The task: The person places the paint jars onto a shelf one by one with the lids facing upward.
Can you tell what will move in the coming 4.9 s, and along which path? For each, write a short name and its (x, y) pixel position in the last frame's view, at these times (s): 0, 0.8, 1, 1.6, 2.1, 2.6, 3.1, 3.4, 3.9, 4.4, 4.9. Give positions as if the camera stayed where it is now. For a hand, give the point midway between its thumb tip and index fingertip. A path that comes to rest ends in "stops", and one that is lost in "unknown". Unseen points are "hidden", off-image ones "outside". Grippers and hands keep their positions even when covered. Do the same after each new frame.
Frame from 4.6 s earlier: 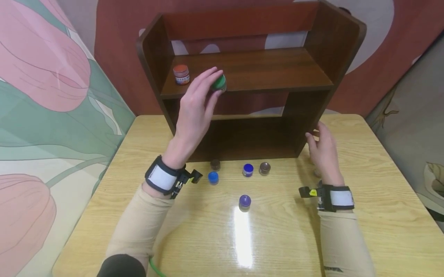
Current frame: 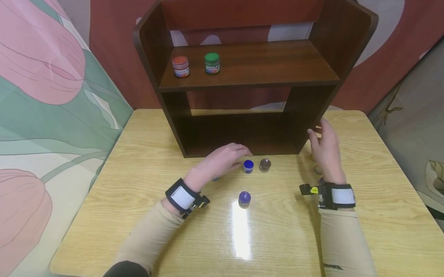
dark blue paint jar: (248, 166) (248, 166) (248, 166) (248, 166) (247, 166) (247, 165) (248, 165) (248, 164) (250, 156) (252, 148) (253, 135)
left hand: (249, 162) (251, 166) (251, 166) (253, 165) (252, 166) (251, 165) (253, 166) (254, 166) (257, 157) (258, 149) (259, 136)

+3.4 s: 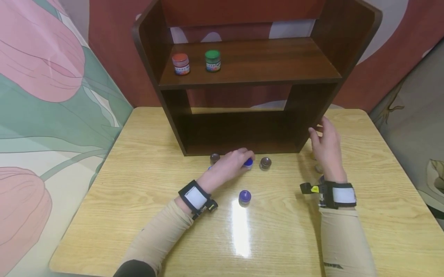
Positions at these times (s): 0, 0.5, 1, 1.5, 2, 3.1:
dark blue paint jar: (248, 163) (251, 155) (252, 146) (254, 134) (250, 114) (255, 82)
left hand: (254, 164) (257, 156) (259, 147) (260, 135) (255, 114) (260, 81)

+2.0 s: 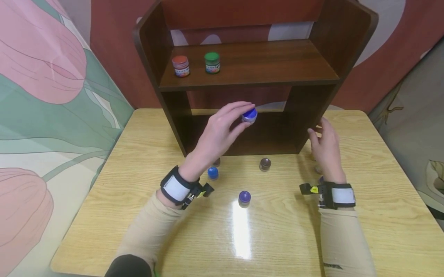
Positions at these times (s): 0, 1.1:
dark blue paint jar: (249, 115) (253, 84)
left hand: (254, 115) (259, 83)

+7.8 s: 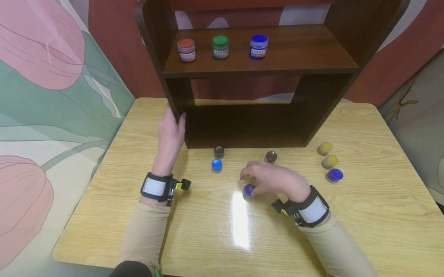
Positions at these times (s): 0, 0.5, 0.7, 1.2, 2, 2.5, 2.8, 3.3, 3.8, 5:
purple paint jar: (248, 191) (247, 190) (248, 187) (252, 167) (251, 162) (253, 162) (252, 163) (253, 163) (255, 154) (269, 125)
right hand: (248, 188) (252, 195) (253, 191) (248, 168) (250, 164) (251, 164) (251, 165) (251, 164) (254, 154) (270, 126)

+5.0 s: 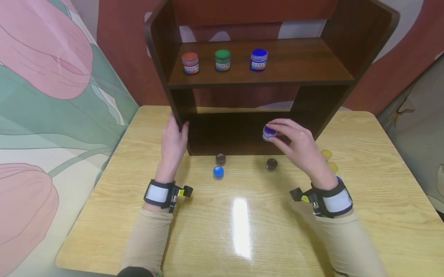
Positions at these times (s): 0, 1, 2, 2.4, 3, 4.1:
purple paint jar: (269, 133) (284, 96) (300, 61) (298, 59) stops
right hand: (270, 134) (286, 95) (301, 55) (301, 53) (300, 52) (305, 51)

